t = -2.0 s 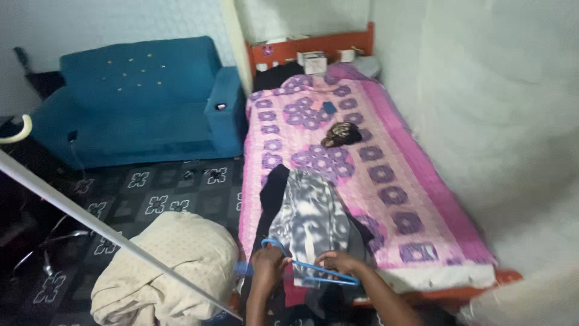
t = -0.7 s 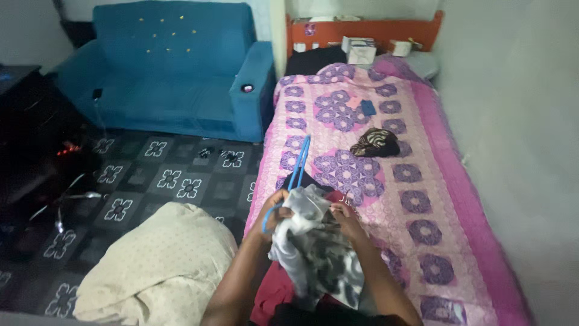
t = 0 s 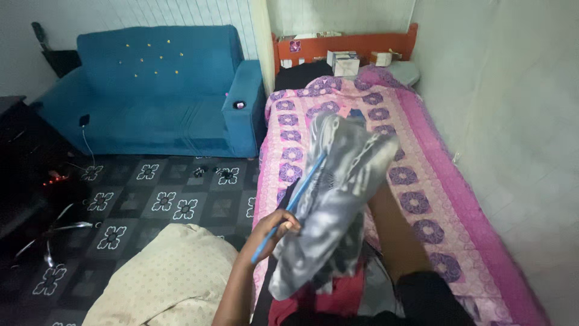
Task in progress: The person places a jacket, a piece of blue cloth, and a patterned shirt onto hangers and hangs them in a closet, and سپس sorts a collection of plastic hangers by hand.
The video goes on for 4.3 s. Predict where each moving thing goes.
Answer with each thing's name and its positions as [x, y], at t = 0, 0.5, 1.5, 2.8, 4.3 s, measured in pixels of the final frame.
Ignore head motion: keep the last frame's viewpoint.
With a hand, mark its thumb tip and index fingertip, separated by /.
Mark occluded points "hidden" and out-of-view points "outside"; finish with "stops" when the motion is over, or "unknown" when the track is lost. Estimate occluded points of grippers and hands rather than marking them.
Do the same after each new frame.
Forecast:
grey and white patterned hoodie: [330, 204] [346, 220] [353, 251] [362, 252] [362, 244]
light blue plastic hanger: [291, 206] [290, 193] [289, 207] [296, 211] [361, 187]
left hand: [291, 226]/[293, 225] [287, 215]/[285, 194] [330, 210]/[325, 202] [317, 212]/[320, 208] [295, 176]/[301, 179]
right hand: [363, 141]/[355, 140] [377, 162]/[363, 160] [338, 196]/[333, 195] [348, 197]/[343, 197] [392, 215]/[393, 212]

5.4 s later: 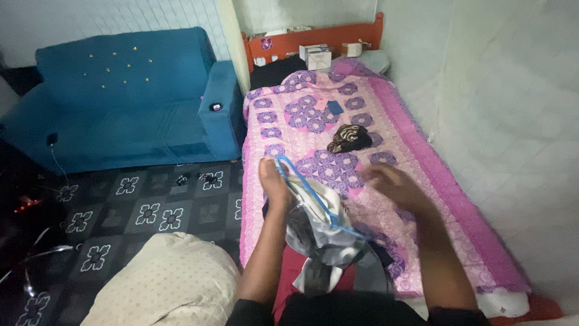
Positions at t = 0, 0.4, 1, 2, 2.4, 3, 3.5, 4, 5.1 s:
grey and white patterned hoodie: [321, 231] [324, 232] [331, 240] [334, 244] [326, 233] [322, 231] [337, 213] [353, 216] [379, 236]
light blue plastic hanger: [317, 201] [328, 202] hidden hidden [316, 188] [314, 184] [364, 156] [378, 133] [403, 134]
left hand: [269, 160]/[277, 166] [278, 157]/[286, 164] [313, 176]/[313, 180] [333, 192]/[337, 189] [323, 177]/[328, 173] [278, 170]/[271, 167] [317, 164]/[310, 165] [385, 145]/[377, 130] [422, 126]/[410, 116]
right hand: [368, 183]/[361, 175] [319, 188]/[322, 193] [316, 195]/[315, 193] [301, 229]/[298, 229] [325, 196]/[330, 184] [322, 195]/[323, 192] [358, 166]/[356, 164] [365, 157]/[360, 152] [409, 165]/[410, 151]

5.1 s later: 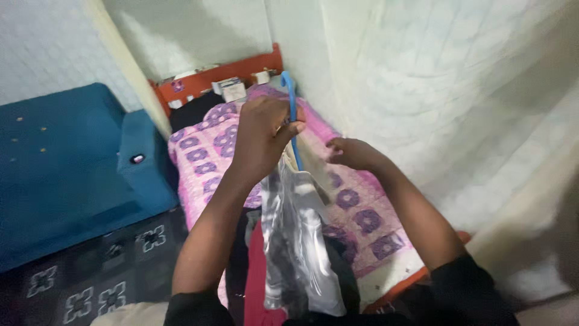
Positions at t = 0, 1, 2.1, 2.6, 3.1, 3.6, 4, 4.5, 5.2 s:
grey and white patterned hoodie: [297, 235] outside hidden hidden hidden hidden hidden hidden hidden
light blue plastic hanger: [295, 136] outside hidden hidden hidden hidden hidden hidden hidden

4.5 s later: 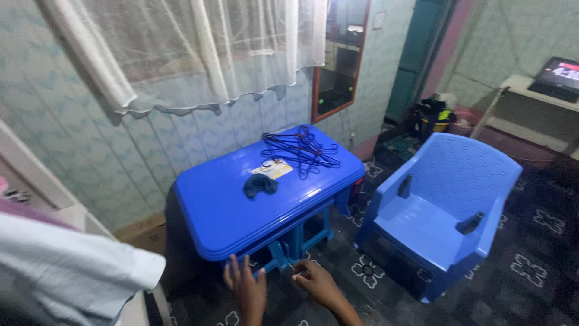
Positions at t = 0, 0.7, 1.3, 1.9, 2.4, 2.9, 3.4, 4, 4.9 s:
brown plastic hanger: [299, 145] [299, 145] [299, 145] [295, 144] [302, 131] [323, 133] [318, 116] [309, 110] [324, 143]
dark blue cloth: [260, 186] [260, 186] [260, 186] [253, 182] [247, 179] [247, 178] [244, 174] [278, 127] [312, 153]
left hand: [263, 270]/[244, 256] [280, 218]/[274, 209] [283, 196]/[275, 187] [274, 191]/[260, 181] [275, 187]/[265, 180] [277, 188]/[269, 181] [266, 185]/[260, 178] [280, 151]/[274, 141] [318, 167]/[316, 163]
right hand: [294, 277]/[296, 266] [291, 232]/[293, 230] [306, 196]/[308, 196] [317, 166]/[327, 163] [325, 155]/[326, 156] [335, 155]/[333, 160] [335, 157]/[331, 158] [317, 160]/[315, 162] [336, 169]/[335, 169]

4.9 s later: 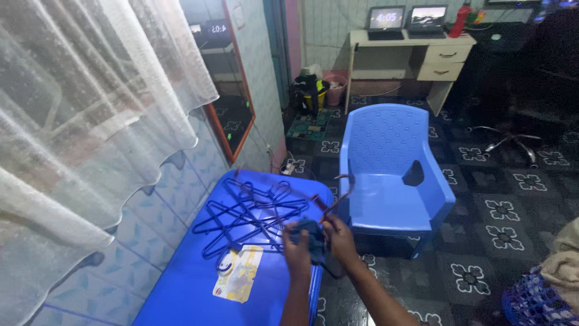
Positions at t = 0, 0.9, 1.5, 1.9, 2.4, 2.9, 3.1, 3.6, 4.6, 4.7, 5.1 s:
brown plastic hanger: [303, 206] [398, 242] [469, 278] [497, 306] [478, 286] [452, 278] [430, 277] [428, 292] [417, 269] [417, 265] [400, 248]
dark blue cloth: [309, 238] [342, 216] [421, 257] [442, 271] [367, 256] [357, 271] [368, 252] [355, 267] [348, 243] [349, 240] [357, 231]
left hand: [304, 231]/[294, 225] [341, 222]/[327, 206] [416, 267]/[408, 247] [433, 274]/[429, 260] [359, 250]/[355, 244] [344, 239]/[345, 244] [351, 238]/[355, 237] [397, 282]/[397, 261] [346, 233]/[345, 226] [335, 220]/[340, 217] [336, 218]/[331, 196]
right hand: [326, 222]/[322, 221] [401, 242]/[398, 235] [456, 271]/[457, 266] [484, 295]/[485, 297] [489, 297]/[483, 301] [462, 287]/[457, 296] [440, 279]/[438, 283] [402, 276]/[404, 271] [434, 268]/[432, 271] [435, 263]/[432, 269] [420, 254]/[417, 257]

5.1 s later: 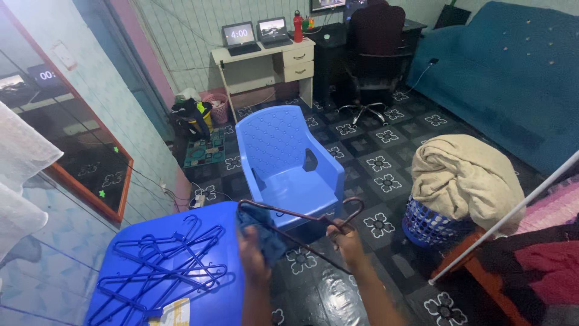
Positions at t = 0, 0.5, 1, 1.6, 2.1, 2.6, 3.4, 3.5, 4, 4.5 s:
brown plastic hanger: [306, 231] [338, 201] [363, 202] [331, 208] [330, 248] [329, 229] [344, 226] [339, 223] [312, 254] [306, 257]
dark blue cloth: [262, 234] [326, 242] [330, 250] [279, 240] [283, 252] [316, 238] [300, 248] [292, 244] [306, 244] [285, 249]
left hand: [245, 229]/[236, 211] [327, 234]/[324, 224] [334, 253]/[330, 237] [290, 240]/[285, 230] [283, 239]/[281, 230] [316, 239]/[306, 226] [290, 237]/[289, 231] [294, 239]/[292, 232] [308, 242]/[305, 232] [297, 239]/[292, 224]
right hand: [330, 226]/[329, 231] [361, 213]/[352, 221] [390, 224]/[374, 228] [355, 224]/[357, 217] [324, 236]/[331, 234] [335, 226]/[338, 227] [367, 221]/[376, 217] [365, 223]/[378, 217] [315, 251]/[315, 250] [314, 246]/[317, 254]

